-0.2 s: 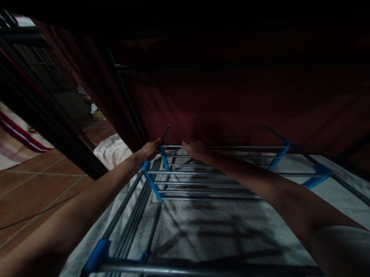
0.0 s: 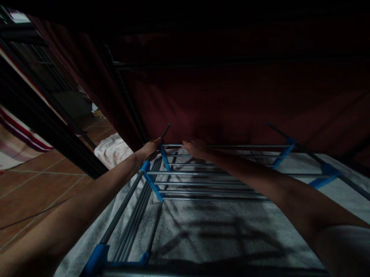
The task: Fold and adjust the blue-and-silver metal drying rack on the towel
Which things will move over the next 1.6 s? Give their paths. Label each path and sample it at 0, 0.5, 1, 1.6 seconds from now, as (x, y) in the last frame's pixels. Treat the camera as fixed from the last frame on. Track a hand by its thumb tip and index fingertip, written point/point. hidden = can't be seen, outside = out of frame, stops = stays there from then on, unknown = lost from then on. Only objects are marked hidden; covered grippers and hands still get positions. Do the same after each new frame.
blue-and-silver metal rack: (225, 189) (220, 189) (216, 185) (220, 180)
left hand: (162, 139)/(162, 141) (164, 139)/(164, 141) (176, 149)/(177, 147) (197, 147)/(195, 146)
right hand: (182, 147)/(183, 148) (182, 148)/(183, 148) (192, 148)/(191, 144) (286, 133)/(285, 141)

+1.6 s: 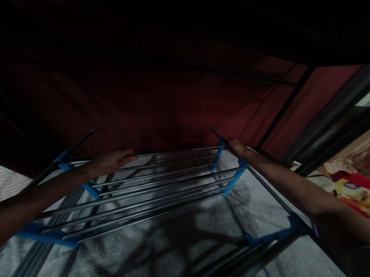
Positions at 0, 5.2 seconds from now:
blue-and-silver metal rack: (165, 194) (168, 217)
left hand: (136, 160)/(135, 158) (19, 169)/(18, 164)

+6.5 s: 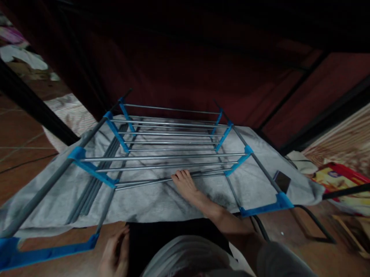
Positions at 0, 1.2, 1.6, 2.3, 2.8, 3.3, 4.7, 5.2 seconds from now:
left hand: (129, 240)/(127, 233) (117, 181)/(116, 185) (107, 181)/(106, 178) stops
right hand: (175, 180)/(172, 178) (170, 177)/(170, 177) (170, 177)/(170, 179) (170, 177)/(170, 179) (169, 177)/(169, 179) (168, 178)/(169, 178) (176, 186)/(170, 180) (177, 183)/(173, 182)

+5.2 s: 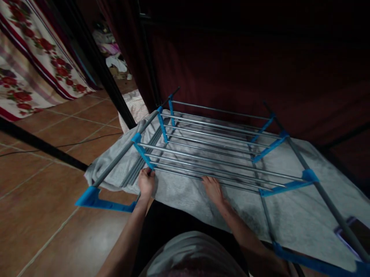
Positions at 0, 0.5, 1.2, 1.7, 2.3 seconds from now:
right hand: (204, 183)/(201, 180) (215, 186)/(212, 181) (262, 199)/(263, 191) (262, 195)/(262, 191) (262, 195)/(261, 190)

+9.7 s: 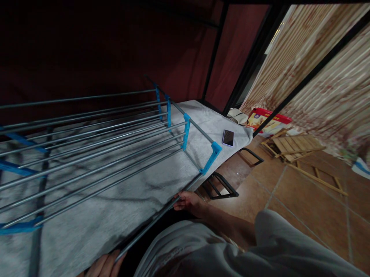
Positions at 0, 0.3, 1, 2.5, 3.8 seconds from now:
blue-and-silver metal rack: (119, 146) (119, 146) (114, 146) (122, 160) (114, 161)
silver metal rod: (136, 239) (131, 236) (137, 225) (152, 218) (151, 216)
right hand: (178, 196)/(175, 198) (198, 187)/(198, 187) (206, 178)/(203, 176) (162, 217)/(150, 217) (169, 209)/(153, 217)

